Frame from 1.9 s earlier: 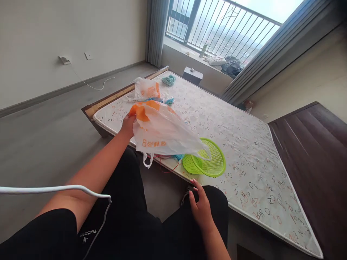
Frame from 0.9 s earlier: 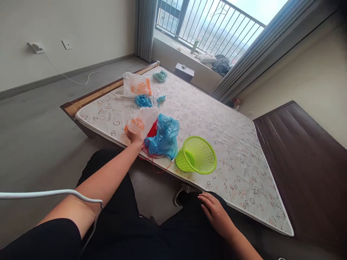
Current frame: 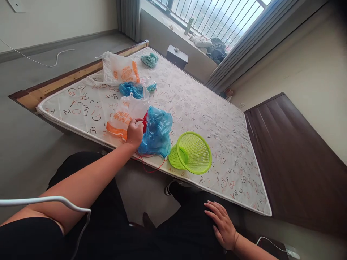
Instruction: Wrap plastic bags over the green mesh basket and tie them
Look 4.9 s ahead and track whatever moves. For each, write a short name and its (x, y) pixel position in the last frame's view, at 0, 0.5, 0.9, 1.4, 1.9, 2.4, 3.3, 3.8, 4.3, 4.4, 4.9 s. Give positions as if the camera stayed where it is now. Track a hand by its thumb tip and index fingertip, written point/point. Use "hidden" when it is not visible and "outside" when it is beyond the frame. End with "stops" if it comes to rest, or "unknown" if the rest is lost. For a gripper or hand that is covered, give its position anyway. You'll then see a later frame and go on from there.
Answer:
left hand: (142, 125)/(143, 121) (155, 145)/(158, 144) (154, 160)/(156, 156) (154, 163)/(155, 157) (152, 162)/(153, 157) (154, 154)/(153, 151) (153, 136)/(156, 131) (147, 146)/(146, 146) (151, 138)/(153, 140) (154, 140)/(154, 142) unknown
right hand: (214, 224)/(204, 212) (219, 235)/(211, 220) (218, 233)/(209, 218) (214, 226)/(204, 211) (220, 235)/(210, 219) (221, 238)/(213, 221) (219, 233)/(210, 217) (219, 233)/(210, 217) (218, 231)/(208, 215) (217, 228)/(208, 212) (166, 178)/(165, 173)

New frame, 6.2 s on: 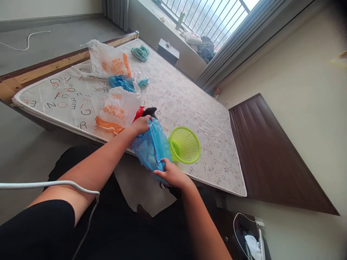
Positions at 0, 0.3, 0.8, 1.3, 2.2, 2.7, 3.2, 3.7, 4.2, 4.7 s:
blue drawstring plastic bag: (152, 146) (154, 149) (159, 145) (177, 153) (182, 152) (193, 143) (192, 143) (185, 146) (180, 154) (180, 147)
left hand: (150, 127)/(153, 122) (151, 121)/(151, 119) (154, 120)/(155, 118) unknown
right hand: (154, 174)/(158, 164) (166, 159)/(164, 162) (173, 157)/(171, 154) (193, 156)/(191, 156) (198, 159)/(200, 161) (219, 147)/(226, 147) (211, 150)/(213, 148) (204, 154)/(204, 156) (197, 159)/(197, 160) (198, 156)/(200, 153)

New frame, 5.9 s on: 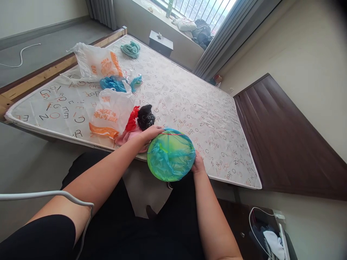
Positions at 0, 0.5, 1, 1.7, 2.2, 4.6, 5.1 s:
right hand: (192, 148)/(191, 149) (190, 149)/(190, 149) (202, 147)/(195, 148) (196, 147)/(195, 149) (195, 148)/(196, 148) (185, 155)/(183, 154) (171, 152)/(171, 152)

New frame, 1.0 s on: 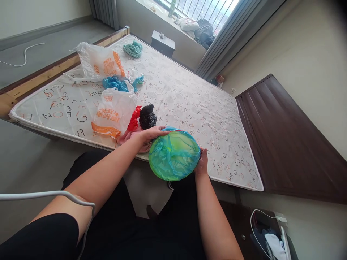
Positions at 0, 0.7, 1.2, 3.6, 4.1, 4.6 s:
right hand: (204, 148)/(197, 149) (198, 148)/(197, 150) (197, 149)/(198, 149) (187, 156)/(185, 154) (173, 153)/(173, 152) (170, 156)/(168, 158)

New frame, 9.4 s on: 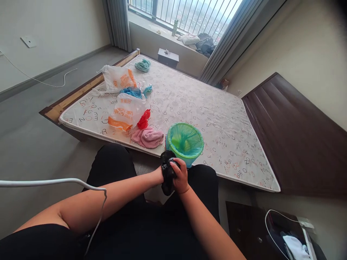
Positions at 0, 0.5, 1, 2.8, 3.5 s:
black plastic bag: (168, 172) (163, 161) hidden hidden (174, 145)
right hand: (169, 172)/(167, 164) (163, 170)/(160, 168) (169, 164)/(165, 157) (176, 144)/(174, 145) (195, 152)/(192, 152)

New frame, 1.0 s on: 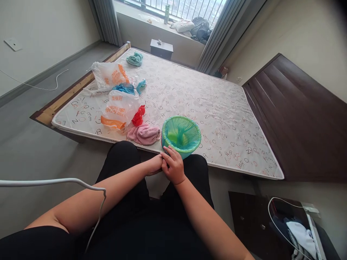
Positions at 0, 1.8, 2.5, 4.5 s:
blue drawstring plastic bag: (181, 137) (180, 143) (181, 141) (174, 140)
green mesh basket: (181, 135) (183, 137) (182, 137) (174, 139)
left hand: (171, 161)/(172, 157) (165, 145)/(168, 141) (165, 138)/(163, 137) (158, 132)/(153, 133)
right hand: (164, 160)/(159, 153) (173, 139)/(171, 140) (192, 146)/(189, 146) (188, 147)/(189, 147)

